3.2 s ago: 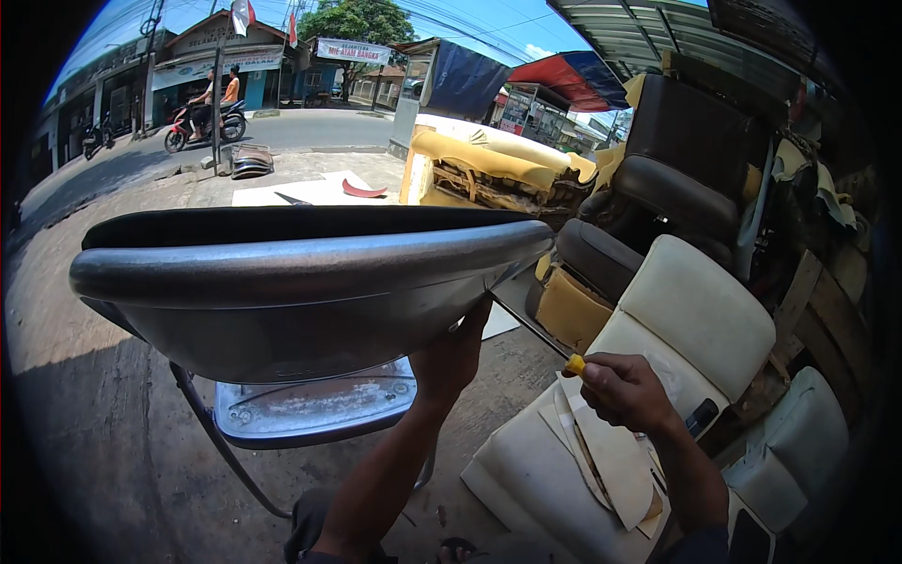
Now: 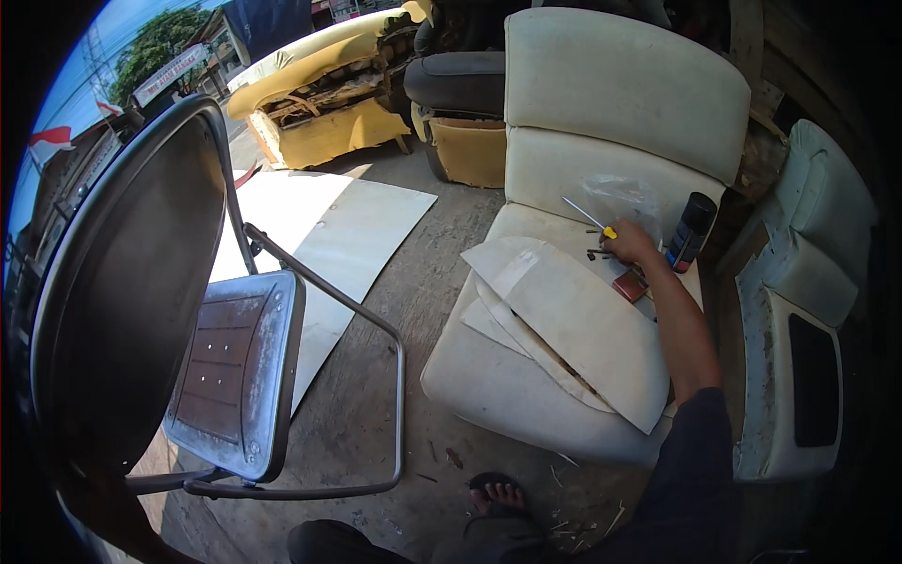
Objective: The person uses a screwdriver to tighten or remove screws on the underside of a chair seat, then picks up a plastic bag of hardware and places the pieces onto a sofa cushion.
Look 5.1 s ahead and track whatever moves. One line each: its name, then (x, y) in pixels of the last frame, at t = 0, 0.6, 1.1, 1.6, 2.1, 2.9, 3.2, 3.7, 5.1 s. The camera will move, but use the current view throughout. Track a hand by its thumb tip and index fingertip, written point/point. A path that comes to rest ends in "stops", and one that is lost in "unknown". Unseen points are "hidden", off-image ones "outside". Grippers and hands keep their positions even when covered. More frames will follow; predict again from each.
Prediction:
metal folding chair: (162, 331) (161, 397) (152, 408) (144, 343) (146, 320) (145, 415) (143, 407) (112, 331) (161, 347)
yellow-handled screwdriver: (600, 226) (390, 250) (193, 342) (148, 353) (134, 360) (118, 355) (142, 380) (144, 417) (275, 15)
small screw: hidden (364, 294) (172, 399) hidden hidden hidden hidden hidden hidden
left hand: (72, 430)/(47, 406) (120, 399)/(94, 368) (98, 412)/(54, 384) (104, 418)/(57, 376) (110, 424)/(65, 375) (124, 418)/(82, 370) (129, 411)/(86, 371) (122, 410)/(78, 360) (77, 377)/(115, 329)
right hand: (613, 244)/(614, 239) (368, 301)/(385, 299) (175, 408)/(188, 390) (137, 417)/(143, 393) (126, 407)/(127, 385) (141, 384)/(109, 370) (164, 384)/(120, 372) (149, 392)/(115, 373) (223, 54)/(232, 53)

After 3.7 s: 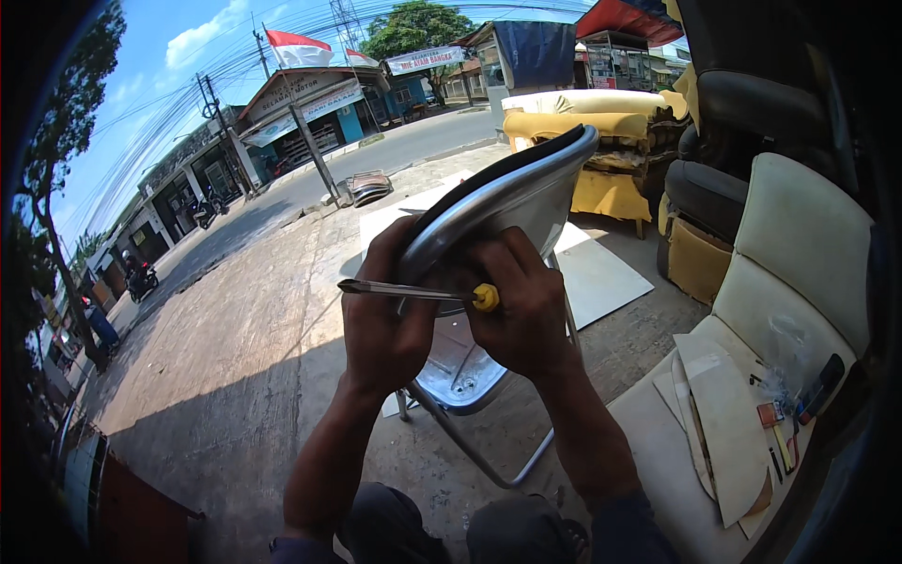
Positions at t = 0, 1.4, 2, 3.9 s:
metal folding chair: (486, 226) (494, 263) (491, 280) (476, 289)
yellow-handled screwdriver: (451, 296) (639, 109) (605, 112) hidden
left hand: (436, 278)/(418, 219) (422, 229)/(463, 227) (415, 237)/(435, 218) (343, 199)/(396, 192)
right hand: (464, 283)/(465, 251) (600, 111)/(596, 110) (591, 98)/(591, 100) (564, 140)/(539, 126)

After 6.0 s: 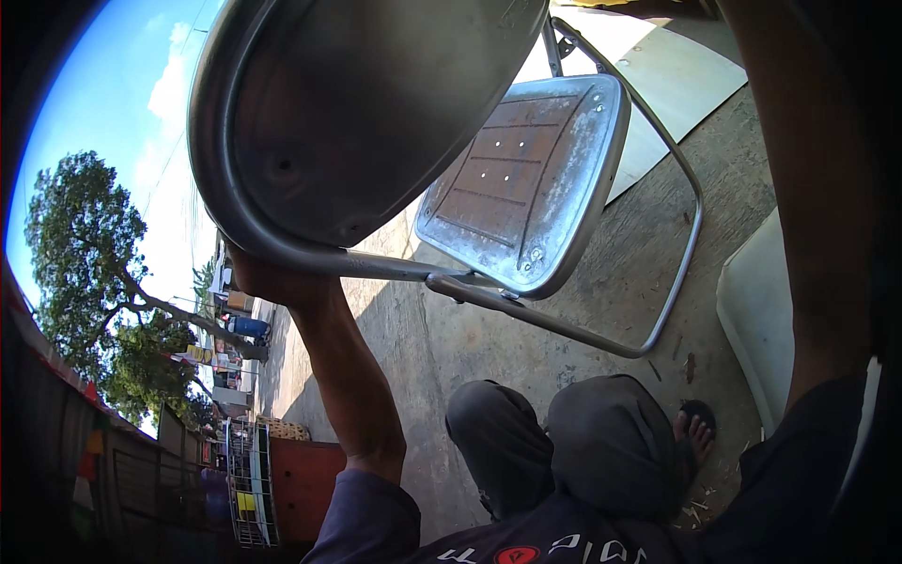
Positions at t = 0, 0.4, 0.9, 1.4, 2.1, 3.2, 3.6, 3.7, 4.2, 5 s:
metal folding chair: (423, 162) (412, 156) (420, 154) (410, 152) (391, 178) (378, 181) (372, 187) (350, 168) (380, 181) (380, 180)
yellow-handled screwdriver: hidden hidden hidden hidden (470, 38) (359, 102) (387, 176) (352, 116) (620, 122) (597, 222)
left hand: (301, 190)/(236, 182) (269, 192)/(235, 173) (215, 212)/(248, 161) (249, 222)/(257, 174) (321, 199)/(292, 160) (353, 177)/(335, 139) (362, 180)/(339, 133) (364, 176)/(341, 129) (353, 171)/(333, 121) (350, 170)/(330, 119)
right hand: outside outside outside outside (355, 105)/(344, 75) (376, 143)/(315, 121) (387, 151)/(346, 117) (394, 151)/(354, 115) (556, 191)/(615, 131) (670, 327)/(635, 243)

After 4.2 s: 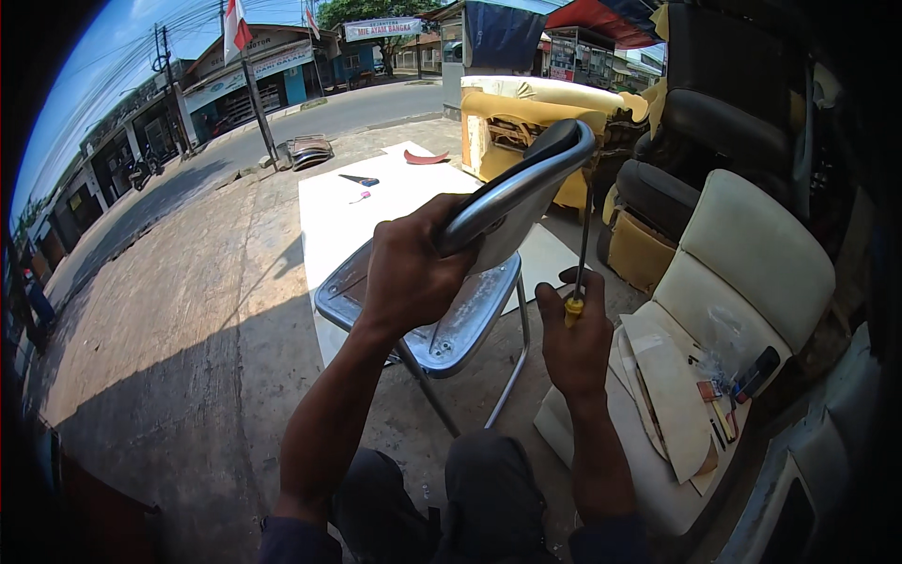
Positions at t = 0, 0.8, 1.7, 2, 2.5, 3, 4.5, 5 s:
metal folding chair: (486, 254) (489, 254) (490, 253) (487, 255) (481, 201) (471, 201) (522, 218) (525, 214)
yellow-handled screwdriver: (579, 279) (572, 309) (577, 307) (569, 324) (590, 354) (599, 348) (550, 332) (543, 341)
left hand: (477, 240)/(475, 205) (478, 238)/(476, 203) (478, 239)/(474, 204) (476, 242)/(478, 207) (491, 274)/(493, 224) (551, 162)/(545, 190) (564, 125)/(567, 185) (566, 128)/(571, 185)
right hand: (543, 297)/(569, 282) (589, 354)/(593, 314) (600, 359)/(596, 305) (577, 394)/(588, 345) (596, 391)/(614, 362) (604, 389)/(626, 345) (577, 388)/(594, 354) (558, 402)/(572, 368)

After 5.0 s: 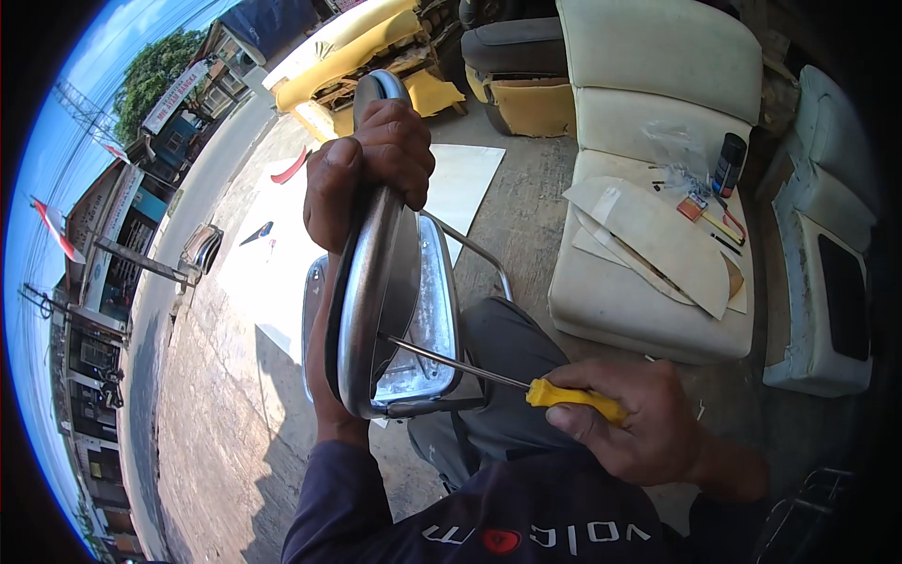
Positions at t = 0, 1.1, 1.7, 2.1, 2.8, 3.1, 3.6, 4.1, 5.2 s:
metal folding chair: (392, 296) (389, 298) (386, 297) (382, 298) (384, 304) (381, 301) (370, 304) (383, 294) (323, 295)
yellow-handled screwdriver: (507, 382) (505, 383) (501, 389) (496, 388) (501, 386) (496, 384) (504, 375) (507, 368) (581, 359)
left hand: (349, 155)/(415, 193) (347, 158)/(411, 198) (349, 158)/(410, 197) (347, 159)/(407, 196) (350, 157)/(409, 196) (351, 158)/(410, 197) (367, 162)/(431, 189) (356, 67)/(439, 112) (405, 369)/(376, 300)
right hand: (558, 429)/(551, 391) (548, 421)/(546, 386) (539, 433)/(543, 388) (542, 429)/(534, 390) (544, 428)/(534, 385) (547, 428)/(539, 396) (547, 423)/(533, 379) (556, 397)/(552, 363) (593, 396)/(580, 370)

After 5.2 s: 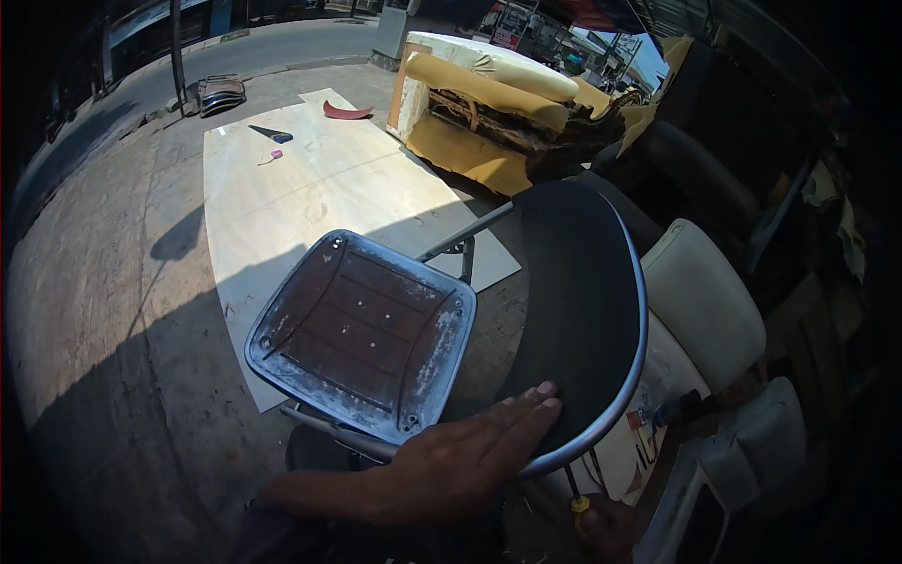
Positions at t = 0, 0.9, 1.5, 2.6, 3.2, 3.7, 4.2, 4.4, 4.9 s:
metal folding chair: (458, 338) (512, 365) (507, 360) (521, 383) (481, 362) (480, 358) (485, 366) (505, 380) (518, 393)
yellow-handled screwdriver: (575, 491) (539, 477) (562, 476) (557, 475) (568, 469) (567, 472) (553, 470) (564, 473) (569, 479)
left hand: (506, 456)/(546, 399) (468, 425)/(470, 386) (457, 420)/(456, 391) (494, 479)/(473, 378) (427, 429)/(423, 397) (418, 421)/(417, 399) (436, 430)/(425, 390) (464, 446)/(439, 366) (482, 417)/(474, 350)
right hand: (575, 518)/(566, 497) (545, 523)/(548, 486) (569, 506)/(591, 485) (562, 514)/(577, 482) (571, 504)/(597, 477) (575, 503)/(593, 479) (560, 508)/(564, 475) (576, 508)/(572, 476) (568, 508)/(588, 481)

